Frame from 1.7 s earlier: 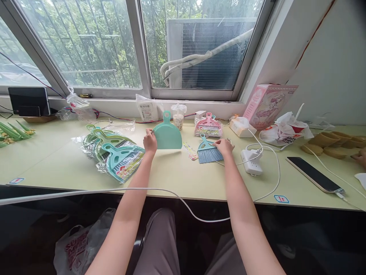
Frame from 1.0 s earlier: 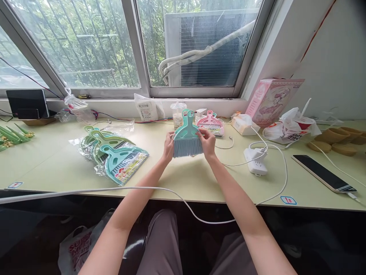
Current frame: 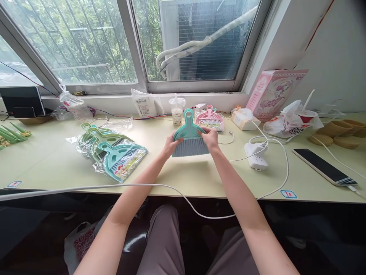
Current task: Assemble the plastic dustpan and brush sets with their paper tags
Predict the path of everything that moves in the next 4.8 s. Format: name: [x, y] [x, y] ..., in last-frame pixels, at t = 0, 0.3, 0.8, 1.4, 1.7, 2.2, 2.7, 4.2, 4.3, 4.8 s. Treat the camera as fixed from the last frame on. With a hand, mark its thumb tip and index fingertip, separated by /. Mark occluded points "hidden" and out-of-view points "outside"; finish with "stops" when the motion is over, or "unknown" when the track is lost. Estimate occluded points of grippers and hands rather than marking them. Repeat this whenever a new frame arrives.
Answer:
teal plastic dustpan: [189, 135] [188, 136] [194, 141] [164, 124] [163, 127] [175, 126] [181, 127] [181, 133] [182, 133] [189, 130]
teal hand brush: [190, 139] [189, 138] [194, 144] [166, 127] [165, 129] [177, 127] [182, 128] [181, 133] [182, 133] [189, 130]
colorful paper tag: hidden hidden hidden [184, 141] [187, 149] [185, 133] [191, 136] [187, 137] [189, 136] [196, 134]
clear plastic bag: [119, 124] [119, 124] [119, 124] [119, 124] [119, 124] [119, 124] [119, 124] [126, 128] [132, 129] [165, 139]
left hand: [185, 137]/[184, 132] [184, 137]/[183, 132] [190, 141]/[191, 134] [160, 128]/[156, 124] [162, 131]/[155, 129] [175, 131]/[169, 127] [183, 135]/[175, 127] [149, 128]/[147, 128] [153, 128]/[153, 128] [162, 144]/[166, 145]

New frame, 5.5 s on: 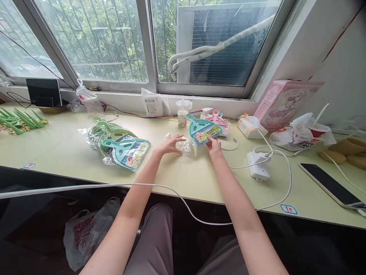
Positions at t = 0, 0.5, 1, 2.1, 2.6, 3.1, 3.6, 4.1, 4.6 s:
teal plastic dustpan: [202, 130] [191, 141] [196, 139] [190, 140] [191, 129] [192, 127] [193, 129] [189, 124] [188, 126]
teal hand brush: [202, 130] [192, 141] [197, 139] [190, 140] [192, 130] [193, 128] [194, 129] [190, 125] [189, 126]
colorful paper tag: [208, 134] [201, 143] [206, 139] [196, 141] [199, 136] [198, 135] [199, 136] [194, 133] [193, 134]
clear plastic bag: [183, 146] [167, 133] [162, 134] [171, 130] [164, 114] [183, 119] [183, 120] [186, 114] [182, 121]
left hand: [183, 153]/[186, 141] [168, 137]/[168, 136] [167, 141]/[173, 139] [178, 138]/[184, 133] [162, 123]/[160, 119] [186, 138]/[190, 136] [192, 142]/[190, 136] [188, 138]/[189, 133] [184, 137]/[187, 133]
right hand: [207, 135]/[209, 134] [200, 141]/[201, 138] [206, 141]/[206, 137] [195, 141]/[197, 138] [196, 136]/[199, 135] [197, 136]/[200, 135] [198, 138]/[201, 135] [199, 131]/[197, 129] [194, 138]/[193, 138]

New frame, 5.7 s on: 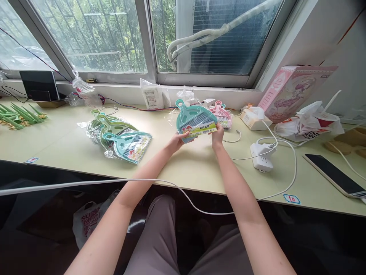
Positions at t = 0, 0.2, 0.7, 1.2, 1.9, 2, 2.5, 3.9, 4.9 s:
teal plastic dustpan: [194, 120] [195, 122] [185, 116] [190, 118] [191, 119] [193, 119] [199, 116] [196, 122] [194, 126]
teal hand brush: [194, 121] [195, 123] [186, 116] [191, 119] [192, 120] [194, 120] [199, 117] [196, 123] [194, 127]
colorful paper tag: [200, 129] [200, 133] [192, 124] [196, 127] [196, 128] [198, 128] [201, 126] [200, 131] [198, 134]
clear plastic bag: [186, 115] [187, 115] [184, 107] [188, 107] [188, 107] [189, 107] [192, 115] [195, 128] [193, 128]
left hand: [189, 133]/[191, 128] [190, 134]/[192, 129] [184, 128]/[183, 123] [189, 135]/[189, 128] [190, 137]/[190, 129] [190, 137]/[190, 129] [188, 131]/[195, 126] [191, 132]/[191, 128] [191, 135]/[190, 132]
right hand: [211, 124]/[210, 125] [216, 124]/[211, 127] [195, 124]/[197, 126] [196, 125]/[203, 127] [196, 127]/[204, 124] [196, 127]/[204, 125] [202, 126]/[206, 122] [200, 128]/[205, 125] [199, 131]/[201, 130]

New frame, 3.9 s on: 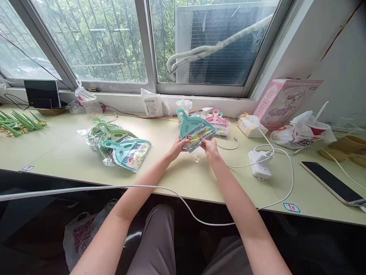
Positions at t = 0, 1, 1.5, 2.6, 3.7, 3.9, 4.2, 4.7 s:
teal plastic dustpan: [194, 130] [193, 133] [179, 129] [188, 133] [143, 146] [128, 149] [130, 148] [129, 134]
teal hand brush: [195, 131] [193, 134] [179, 129] [189, 134] [143, 147] [128, 149] [132, 149] [130, 135]
colorful paper tag: [199, 138] [197, 142] [182, 133] [190, 140] [147, 152] [134, 153] [137, 152] [140, 140]
clear plastic bag: [194, 135] [192, 136] [179, 132] [188, 136] [144, 148] [129, 151] [132, 150] [131, 137]
pile of bagged green and teal dustpan sets: [118, 144] [118, 144] [118, 144] [118, 144] [118, 144] [118, 144] [118, 144] [102, 132]
left hand: [190, 139]/[190, 135] [190, 142]/[190, 140] [170, 136]/[172, 133] [184, 147]/[184, 141] [140, 159]/[137, 160] [127, 161]/[120, 164] [132, 157]/[121, 143] [142, 142]/[143, 135]
right hand: [199, 136]/[203, 132] [198, 139]/[200, 137] [204, 137]/[200, 128] [203, 135]/[206, 131] [185, 141]/[182, 139] [194, 137]/[189, 138] [191, 143]/[188, 141] [195, 142]/[191, 140]

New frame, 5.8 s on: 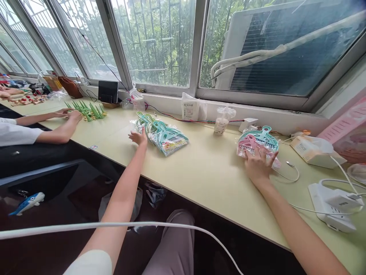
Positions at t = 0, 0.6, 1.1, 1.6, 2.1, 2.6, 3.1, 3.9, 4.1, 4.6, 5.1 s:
teal plastic dustpan: [170, 137] [170, 137] [178, 136] [180, 129] [187, 134] stops
teal hand brush: [171, 139] [171, 139] [178, 137] [180, 131] [187, 136] stops
colorful paper tag: [174, 144] [174, 144] [183, 145] [183, 136] [188, 140] stops
clear plastic bag: [172, 141] [172, 141] [178, 139] [179, 132] [187, 137] stops
pile of bagged green and teal dustpan sets: [150, 128] [161, 124] [174, 120] [169, 119] stops
pink plastic dustpan: [256, 149] [248, 147] [249, 146] [252, 141] [239, 139] [228, 141] [222, 139] [230, 136] [231, 138] [241, 140] [230, 135]
pink hand brush: [256, 151] [248, 149] [249, 148] [251, 142] [239, 141] [227, 143] [223, 142] [231, 140] [231, 141] [242, 142] [230, 138]
colorful paper tag: [254, 157] [242, 152] [246, 153] [248, 152] [252, 151] [235, 155] [232, 151] [245, 152] [247, 154] [266, 153] [267, 163]
clear plastic bag: [256, 153] [246, 149] [249, 149] [255, 141] [247, 141] [233, 145] [227, 143] [232, 131] [230, 128] [222, 114] [222, 144]
right hand: [248, 157]/[245, 152] [238, 158]/[239, 151] [239, 157]/[238, 149] [259, 151]/[251, 144] [233, 157]/[221, 150] [231, 158]/[224, 154] [233, 155]/[227, 154] [240, 149]/[240, 151] [238, 150]/[240, 151] [252, 148]/[254, 149] [254, 156]/[261, 145]

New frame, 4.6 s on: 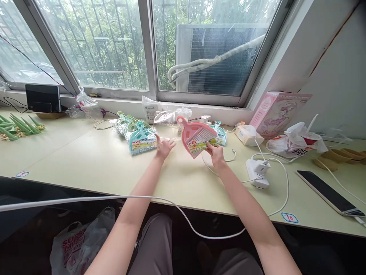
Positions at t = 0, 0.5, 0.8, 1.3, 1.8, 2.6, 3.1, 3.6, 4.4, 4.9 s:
pink plastic dustpan: [196, 136] [186, 133] [193, 139] [196, 139] [195, 141] [174, 130] [199, 147] [201, 142] [202, 146] [201, 146]
pink hand brush: [197, 137] [187, 136] [194, 142] [197, 139] [200, 142] [213, 141] [200, 143] [201, 143] [202, 148] [201, 148]
colorful paper tag: [202, 145] [208, 153] [228, 159] stops
clear plastic bag: [170, 116] [165, 144] stops
left hand: [157, 133]/[170, 132] [180, 136]/[181, 133] [185, 141]/[188, 140] [192, 151]/[190, 139] [187, 149]/[186, 139] [168, 135]/[163, 129] [195, 149]/[191, 135] [192, 146]/[192, 136] [192, 147]/[193, 139] [193, 146]/[193, 140]
right hand: [206, 142]/[208, 142] [210, 148]/[213, 138] [209, 145]/[201, 139] [193, 145]/[198, 134] [199, 142]/[202, 142] [216, 135]/[216, 137] [202, 140]/[201, 143] [203, 142]/[205, 139] stops

